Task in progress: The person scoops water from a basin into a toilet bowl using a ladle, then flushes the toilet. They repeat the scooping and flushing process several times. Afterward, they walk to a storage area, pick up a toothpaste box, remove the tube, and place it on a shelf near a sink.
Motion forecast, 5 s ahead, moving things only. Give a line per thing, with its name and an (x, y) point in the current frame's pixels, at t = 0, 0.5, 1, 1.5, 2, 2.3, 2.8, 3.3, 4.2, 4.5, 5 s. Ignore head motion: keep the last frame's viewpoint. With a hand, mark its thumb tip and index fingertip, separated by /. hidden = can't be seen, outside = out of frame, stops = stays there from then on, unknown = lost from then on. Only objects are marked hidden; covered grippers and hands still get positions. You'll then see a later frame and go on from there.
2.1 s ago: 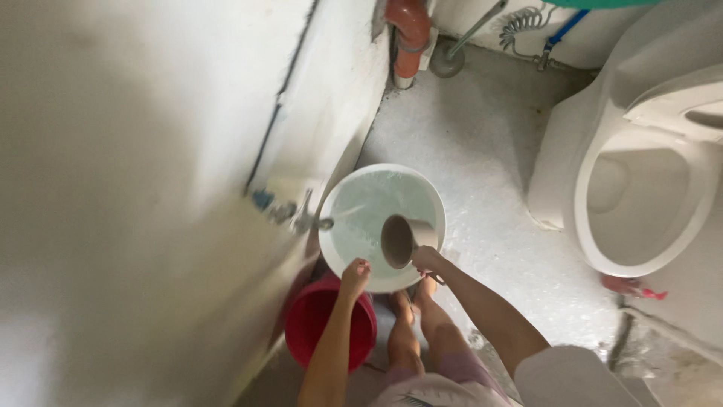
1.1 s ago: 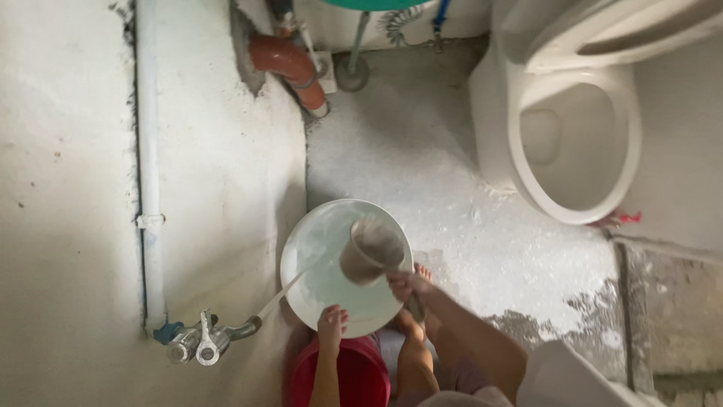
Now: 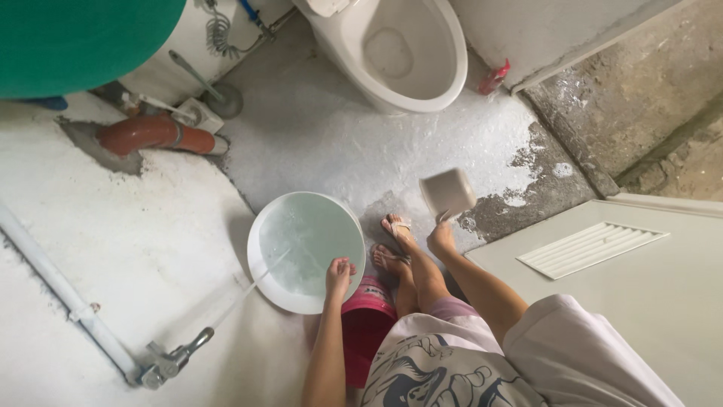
beige plastic water dipper: (447, 193) (336, 213) (317, 239) (305, 290) (327, 194) (383, 125) (473, 2) outside outside outside outside
left hand: (347, 261)/(349, 257) (327, 293)/(326, 287) (322, 314)/(324, 308) (313, 306)/(312, 305) (319, 211)/(314, 204) (379, 151)/(377, 144) (410, 26)/(425, 53) outside outside outside outside
right hand: (433, 234)/(442, 222) (362, 244)/(352, 228) (329, 257)/(331, 250) (342, 300)/(345, 293) (336, 202)/(335, 197) (420, 124)/(431, 100) (488, 74)/(482, 79) outside outside outside outside

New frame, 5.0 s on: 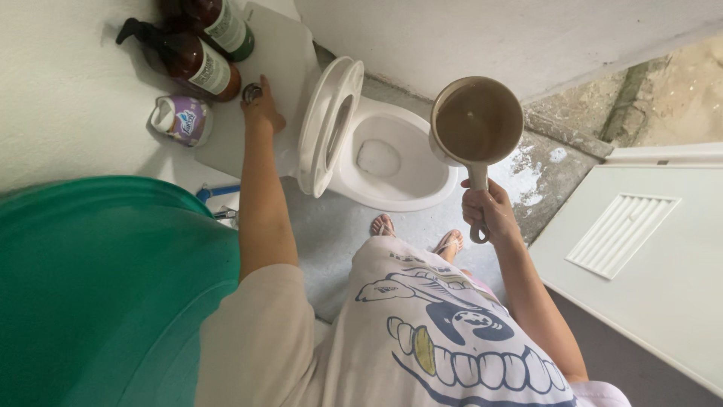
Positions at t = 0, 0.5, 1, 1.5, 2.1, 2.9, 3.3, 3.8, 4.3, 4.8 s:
beige plastic water dipper: (476, 123) (466, 122) (492, 136) (520, 184) (606, 273) (619, 360) (614, 385) outside outside outside
white door with vent and knob: (667, 260) (667, 260) (667, 260) (667, 260) (667, 260) outside outside (697, 258) (683, 285) (717, 309)
left hand: (275, 120)/(259, 73) (278, 120)/(259, 71) (281, 128)/(260, 80) (274, 96)/(267, 83) (538, 154)/(533, 152) outside outside outside outside outside
right hand: (470, 193)/(466, 186) (462, 192)/(457, 184) (479, 208)/(475, 198) (506, 248)/(501, 239) (587, 316)/(578, 309) (595, 388)/(585, 379) (588, 396)/(580, 386) (698, 357)/(688, 359) outside (597, 386)/(599, 390)

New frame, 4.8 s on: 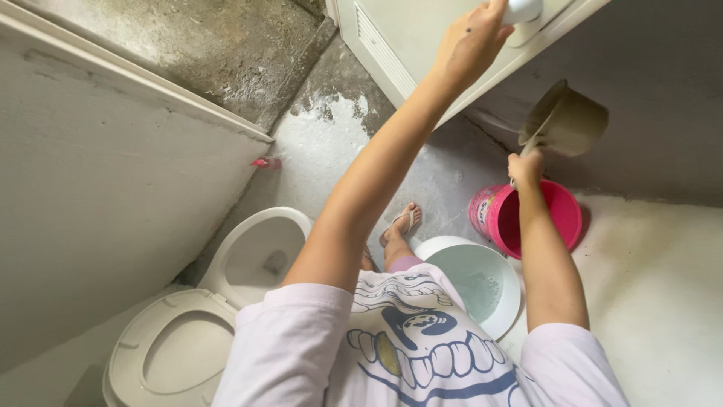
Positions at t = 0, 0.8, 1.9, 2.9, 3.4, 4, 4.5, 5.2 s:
beige plastic water dipper: (565, 120) (453, 182) (497, 232) (462, 268) (469, 244) (382, 201) (381, 296) (326, 348)
white door with vent and knob: (435, 40) (465, 54) outside (426, 87) stops
white toilet seat ring: (179, 350) (179, 350) (179, 350) (179, 350) (179, 350) (179, 350) (179, 350) (192, 336)
left hand: (512, 28)/(504, 3) (330, 198)/(324, 201) (464, 110)/(470, 99) (475, 167)/(486, 172) (493, 171)/(493, 176) (412, 206)/(409, 212) (394, 245)/(389, 239) (321, 311)/(320, 305)
right hand: (516, 155)/(523, 152) (440, 202)/(437, 205) (478, 223)/(471, 223) (450, 261)/(441, 258) (434, 217)/(430, 227) (379, 205)/(379, 200) (351, 262)/(365, 263) (166, 352)/(151, 354)

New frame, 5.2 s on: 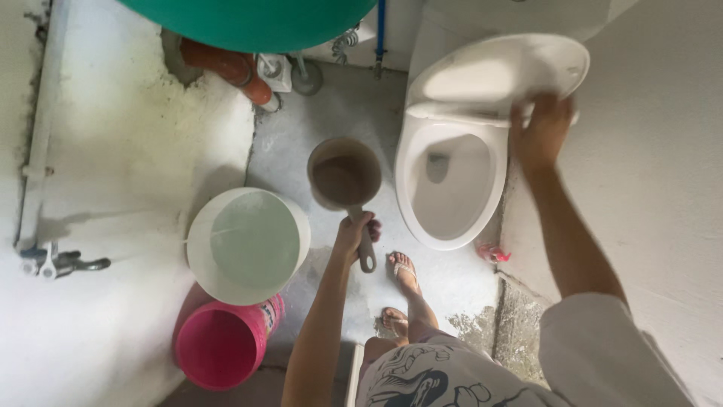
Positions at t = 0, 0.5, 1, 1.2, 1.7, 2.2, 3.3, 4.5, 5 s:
beige plastic water dipper: (343, 175) (362, 179) (345, 204) (370, 200) (364, 196) (254, 229) (270, 252) (448, 362) (492, 342)
white toilet seat ring: (491, 114) (454, 227) (442, 176) stops
white toilet lid: (499, 74) (459, 176) (461, 180) (470, 169) (496, 62) (461, 89) stops
left hand: (369, 213)/(372, 214) (387, 211)/(390, 213) (381, 226)/(380, 227) (404, 215)/(403, 215) (395, 215)/(392, 216) (291, 251)/(288, 249) (240, 286)/(241, 285) (381, 304)/(377, 300) (321, 291)/(318, 287)
right hand: (516, 108)/(531, 99) (445, 235)/(446, 227) (461, 224)/(461, 214) (484, 227)/(481, 220) (551, 35)/(551, 18) (380, 239)/(375, 232) (324, 242)/(316, 244) (442, 339)/(439, 351) (439, 329)/(450, 335)

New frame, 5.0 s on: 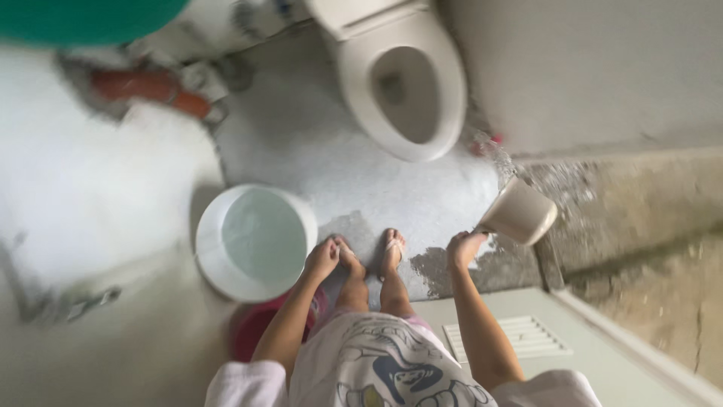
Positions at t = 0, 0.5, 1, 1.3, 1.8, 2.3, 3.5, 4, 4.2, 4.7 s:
beige plastic water dipper: (520, 211) (246, 243) (154, 288) (140, 298) (142, 289) (138, 290) (176, 274) (188, 265) (191, 266) (185, 266)
chrome faucet lever handle: (77, 309) (77, 309) (80, 301) (85, 292) (82, 288) (75, 312) stops
left hand: (339, 248)/(334, 246) (152, 301)/(127, 296) (88, 299)/(80, 290) (101, 287)/(100, 284) (100, 283)/(88, 277) (152, 305)/(145, 301) (196, 287)/(197, 286) (201, 287)/(200, 282) (203, 286)/(206, 282) (204, 283)/(209, 278)
right hand: (464, 227)/(478, 227) (273, 265)/(280, 267) (199, 307)/(208, 300) (192, 311)/(200, 302) (201, 297)/(206, 291) (193, 290)/(199, 284) (196, 270)/(208, 263) (142, 268)/(145, 276) (152, 273)/(153, 277) (210, 268)/(222, 256)

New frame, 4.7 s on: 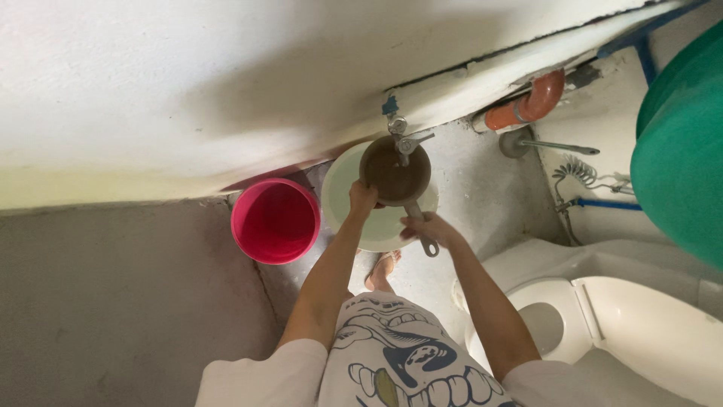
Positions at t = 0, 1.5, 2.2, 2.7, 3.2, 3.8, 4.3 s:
beige plastic water dipper: (395, 172) (446, 263) (407, 176) (400, 188) (403, 190) (408, 193) (427, 210)
left hand: (374, 186)/(375, 185) (395, 146)/(394, 158) (384, 173)/(382, 172) (424, 144)/(417, 138) (430, 142)/(414, 140) (431, 136)/(415, 135) (427, 134)/(413, 133)
right hand: (407, 212)/(410, 213) (414, 305)/(425, 294) (400, 222)/(398, 226) (405, 231)/(403, 234) (405, 237)/(402, 240) (405, 242)/(402, 244) (420, 260)/(419, 261)

